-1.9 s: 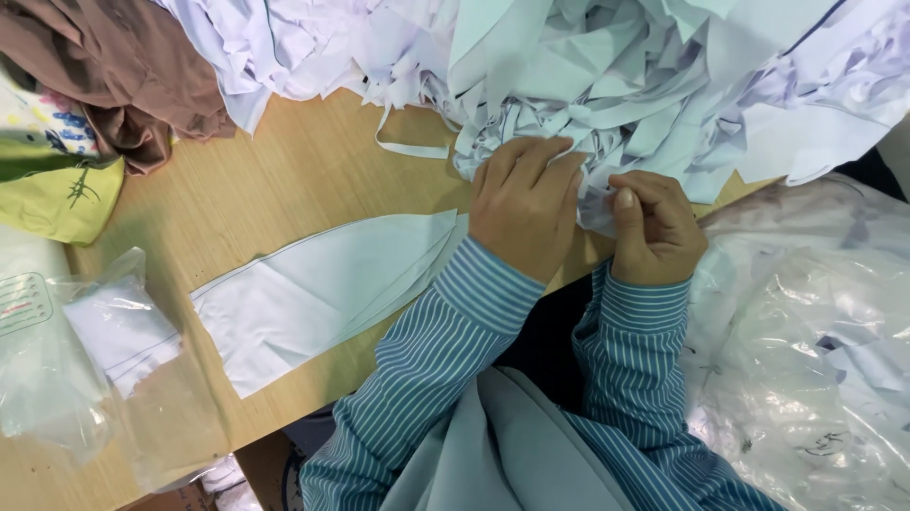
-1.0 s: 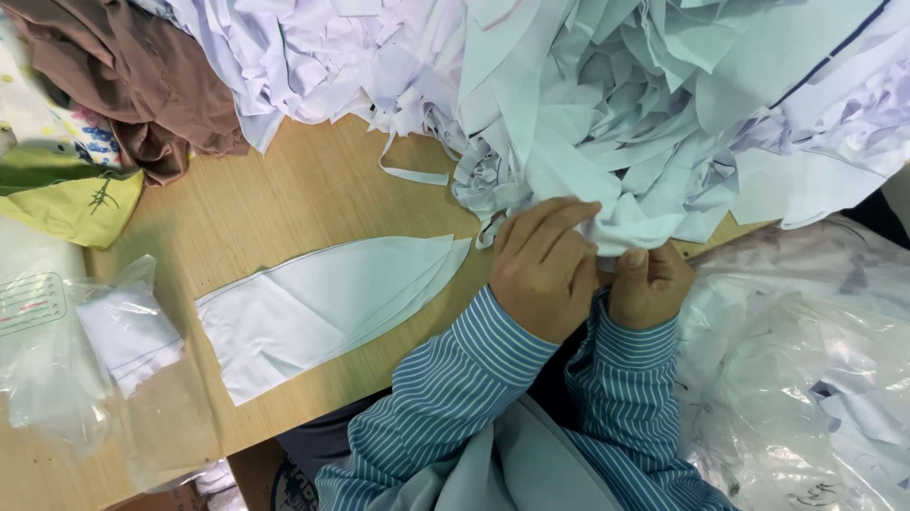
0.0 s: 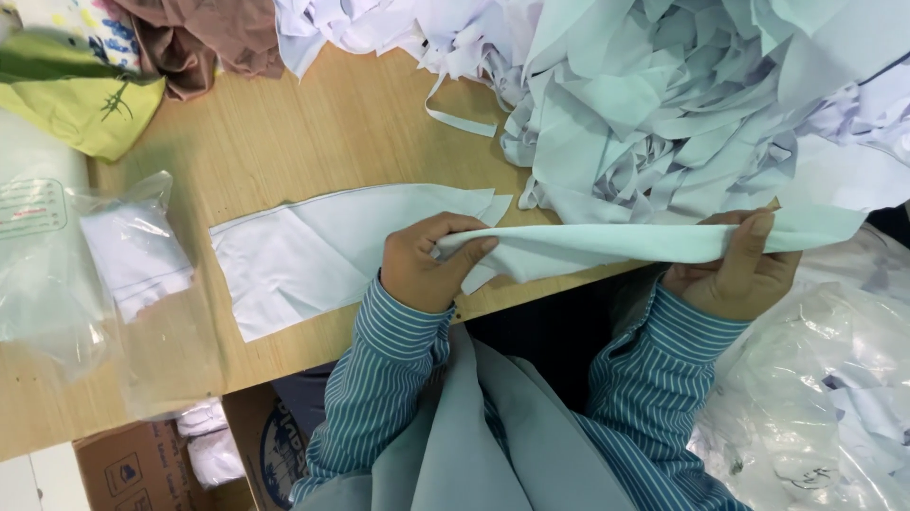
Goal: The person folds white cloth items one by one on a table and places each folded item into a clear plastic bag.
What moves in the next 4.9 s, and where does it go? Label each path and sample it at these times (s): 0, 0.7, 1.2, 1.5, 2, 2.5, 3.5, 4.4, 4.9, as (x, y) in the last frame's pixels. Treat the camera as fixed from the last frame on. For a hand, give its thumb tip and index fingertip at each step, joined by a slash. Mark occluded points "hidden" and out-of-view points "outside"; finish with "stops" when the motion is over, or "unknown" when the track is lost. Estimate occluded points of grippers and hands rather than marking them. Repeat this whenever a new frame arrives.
tapered white cloth panel: (640, 244) (526, 251) (454, 245) (449, 277) (329, 256) (338, 252) (313, 254) (352, 238) (347, 246)
left hand: (492, 240)/(486, 231) (366, 222)/(416, 218) (334, 250)/(329, 307) (315, 276)/(322, 320) (221, 256)/(210, 229) (247, 277)/(234, 241) (264, 280)/(224, 258) (366, 303)/(327, 241) (375, 275)/(334, 228)
right hand: (764, 212)/(754, 210) (654, 198)/(654, 176) (572, 232)/(584, 223) (604, 215)/(611, 237) (416, 222)/(455, 167) (446, 206)/(456, 197) (442, 209)/(488, 156) (456, 242)/(479, 173) (489, 237)/(491, 201)

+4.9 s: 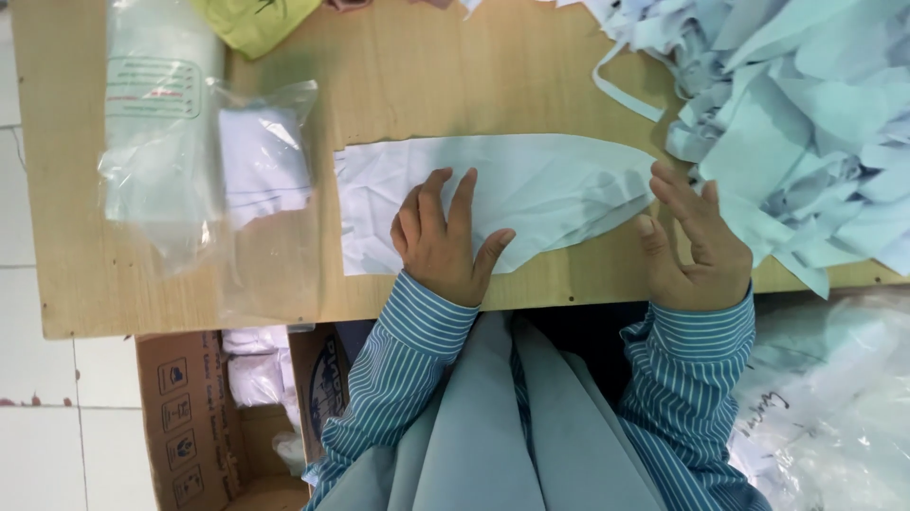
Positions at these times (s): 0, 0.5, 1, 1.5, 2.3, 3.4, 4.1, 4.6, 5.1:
long white cloth strip: hidden (732, 224) (770, 167) (723, 227) (807, 234) (763, 184) (740, 233) (647, 218) (560, 196)
left hand: (510, 232)/(470, 176) (716, 198)/(672, 182) (760, 188)/(743, 185) (685, 211)/(681, 224) (769, 306)/(762, 252) (754, 245)/(711, 225) (626, 289)/(600, 271) (463, 241)/(468, 226) (358, 193)/(337, 182)
right hand: (642, 219)/(659, 182) (810, 205)/(791, 201) (809, 207)/(793, 197) (779, 224)/(745, 196) (844, 306)/(876, 252) (825, 248)/(724, 187) (804, 243)/(761, 211) (766, 210)/(754, 178) (699, 198)/(698, 175)

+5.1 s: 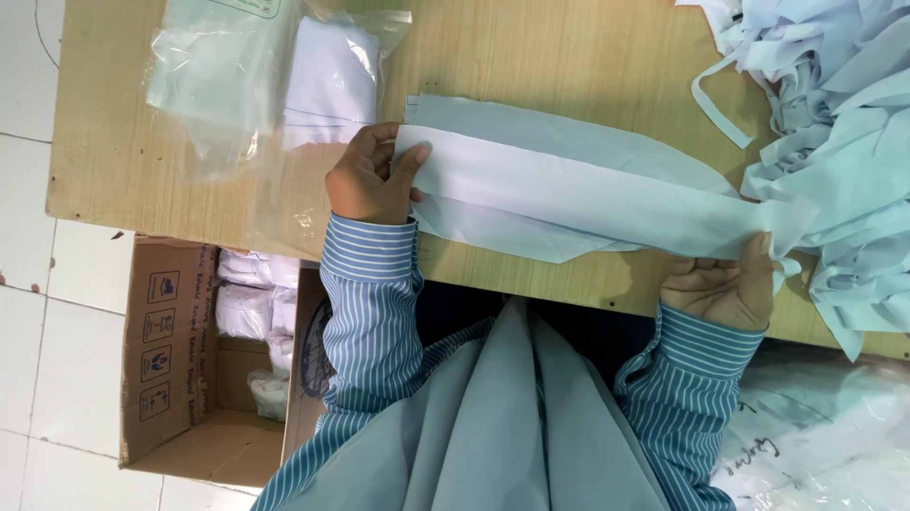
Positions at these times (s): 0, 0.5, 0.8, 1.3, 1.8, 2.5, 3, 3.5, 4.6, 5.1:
stack of white cloth panels: (555, 156) (555, 156) (555, 156) (555, 156) (555, 156) (555, 156) (555, 156) (555, 156) (555, 156) (544, 182)
long white cloth strip: (626, 203) (644, 202) (644, 196) (661, 200) (615, 183) (580, 167) (569, 166) (569, 176) (560, 173) (562, 175)
left hand: (422, 149)/(401, 133) (448, 148)/(432, 106) (663, 257)/(669, 208) (691, 276)/(689, 205) (675, 221)/(669, 212) (686, 252)/(677, 222) (663, 249)/(647, 174) (531, 232)/(495, 162) (497, 200)/(490, 179) (498, 202)/(489, 180)
right hand: (761, 238)/(760, 216) (779, 236)/(777, 199) (775, 240)/(776, 200) (836, 236)/(869, 212) (625, 206)/(696, 137) (716, 204)/(708, 188) (704, 217)/(716, 193) (707, 219)/(722, 199) (692, 191)/(716, 186) (691, 206)/(746, 198)

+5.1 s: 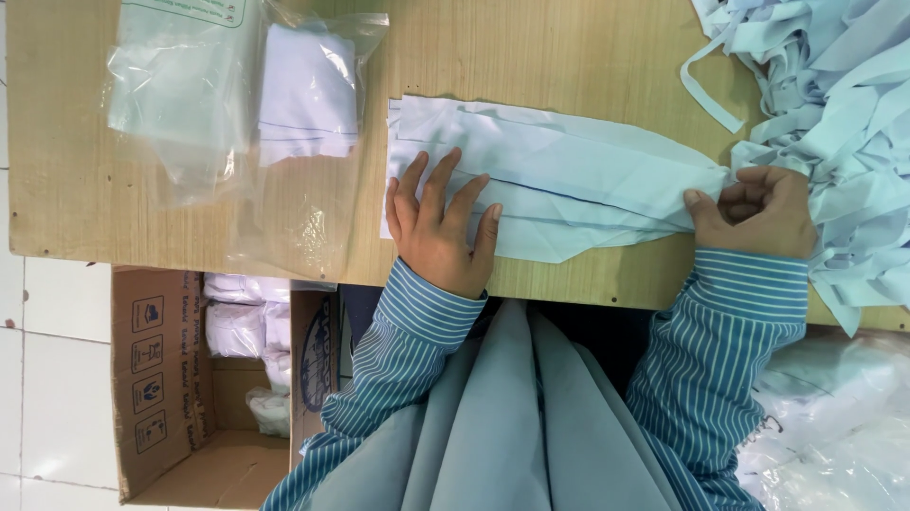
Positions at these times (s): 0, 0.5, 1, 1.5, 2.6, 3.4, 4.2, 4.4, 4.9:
stack of white cloth panels: (540, 179) (539, 180) (537, 180) (524, 181) (507, 173) (479, 163) (483, 166) (514, 170) (588, 184)
left hand: (495, 204)/(484, 181) (497, 207)/(485, 185) (497, 210)/(485, 185) (498, 211)/(486, 186) (576, 253)/(564, 214) (528, 192)/(539, 158) (554, 192)/(527, 152) (581, 209)/(572, 174) (665, 263)/(642, 199)
right hand: (689, 192)/(744, 181) (692, 190)/(722, 181) (692, 193)/(716, 184) (653, 181)/(669, 164) (635, 182)/(653, 184) (555, 169)/(582, 163) (578, 168)/(599, 154) (611, 179)/(635, 165) (679, 193)/(717, 179)

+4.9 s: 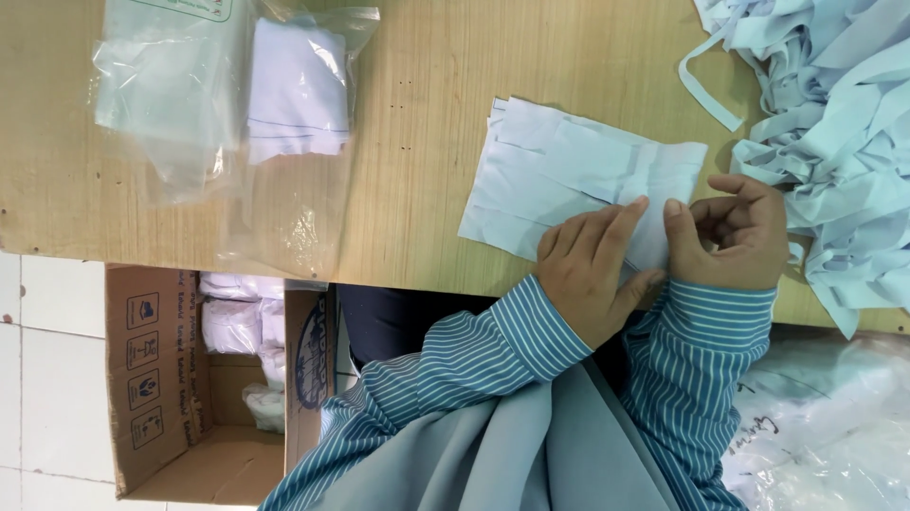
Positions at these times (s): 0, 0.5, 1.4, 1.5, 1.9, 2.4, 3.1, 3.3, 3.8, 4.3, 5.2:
stack of white cloth panels: (583, 192) (564, 186) (597, 189) (596, 188) (570, 183) (576, 191) (568, 186) (570, 184) (567, 215) (568, 242) (569, 222)
left hand: (662, 271)/(639, 205) (618, 242)/(615, 196) (665, 258)/(648, 198) (660, 253)/(647, 207) (615, 223)/(611, 173) (601, 209)/(579, 160) (643, 255)/(635, 211) (641, 240)/(631, 205) (581, 274)/(592, 276) (522, 301)/(564, 310) (510, 236)/(517, 213)
right hand: (677, 198)/(715, 184) (657, 215)/(711, 171) (690, 218)/(756, 176) (688, 215)/(756, 174) (636, 201)/(697, 159) (692, 193)/(704, 173) (644, 193)/(688, 160) (644, 197)/(691, 157) (609, 288)/(617, 242) (591, 289)/(597, 260) (606, 253)/(628, 226)

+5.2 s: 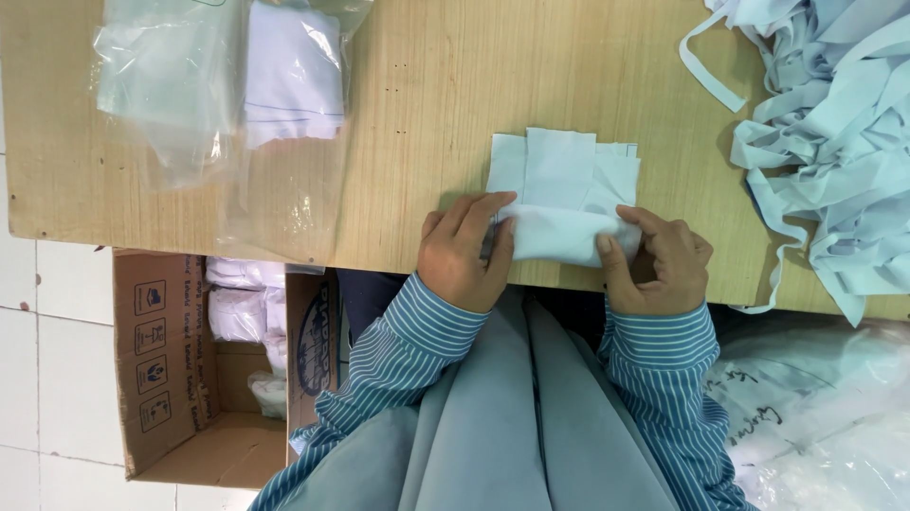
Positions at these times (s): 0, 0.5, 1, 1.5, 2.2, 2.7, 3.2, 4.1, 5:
stack of white cloth panels: (563, 206) (560, 203) (561, 204) (565, 185) (566, 178) (560, 155) (560, 248) (548, 220) (570, 212)
left hand: (503, 220)/(509, 197) (566, 264)/(567, 229) (537, 244)/(543, 221) (542, 186)/(522, 168) (552, 199)/(550, 174) (537, 205)/(526, 187) (422, 177)/(550, 196) (520, 231)/(511, 197) (267, 253)/(254, 237)
right hand: (600, 238)/(623, 211) (593, 241)/(611, 215) (568, 255)/(585, 221) (600, 200)/(618, 189) (598, 181)/(619, 155) (579, 171)/(595, 150) (633, 231)/(598, 223) (554, 248)/(563, 206) (567, 234)/(572, 193)

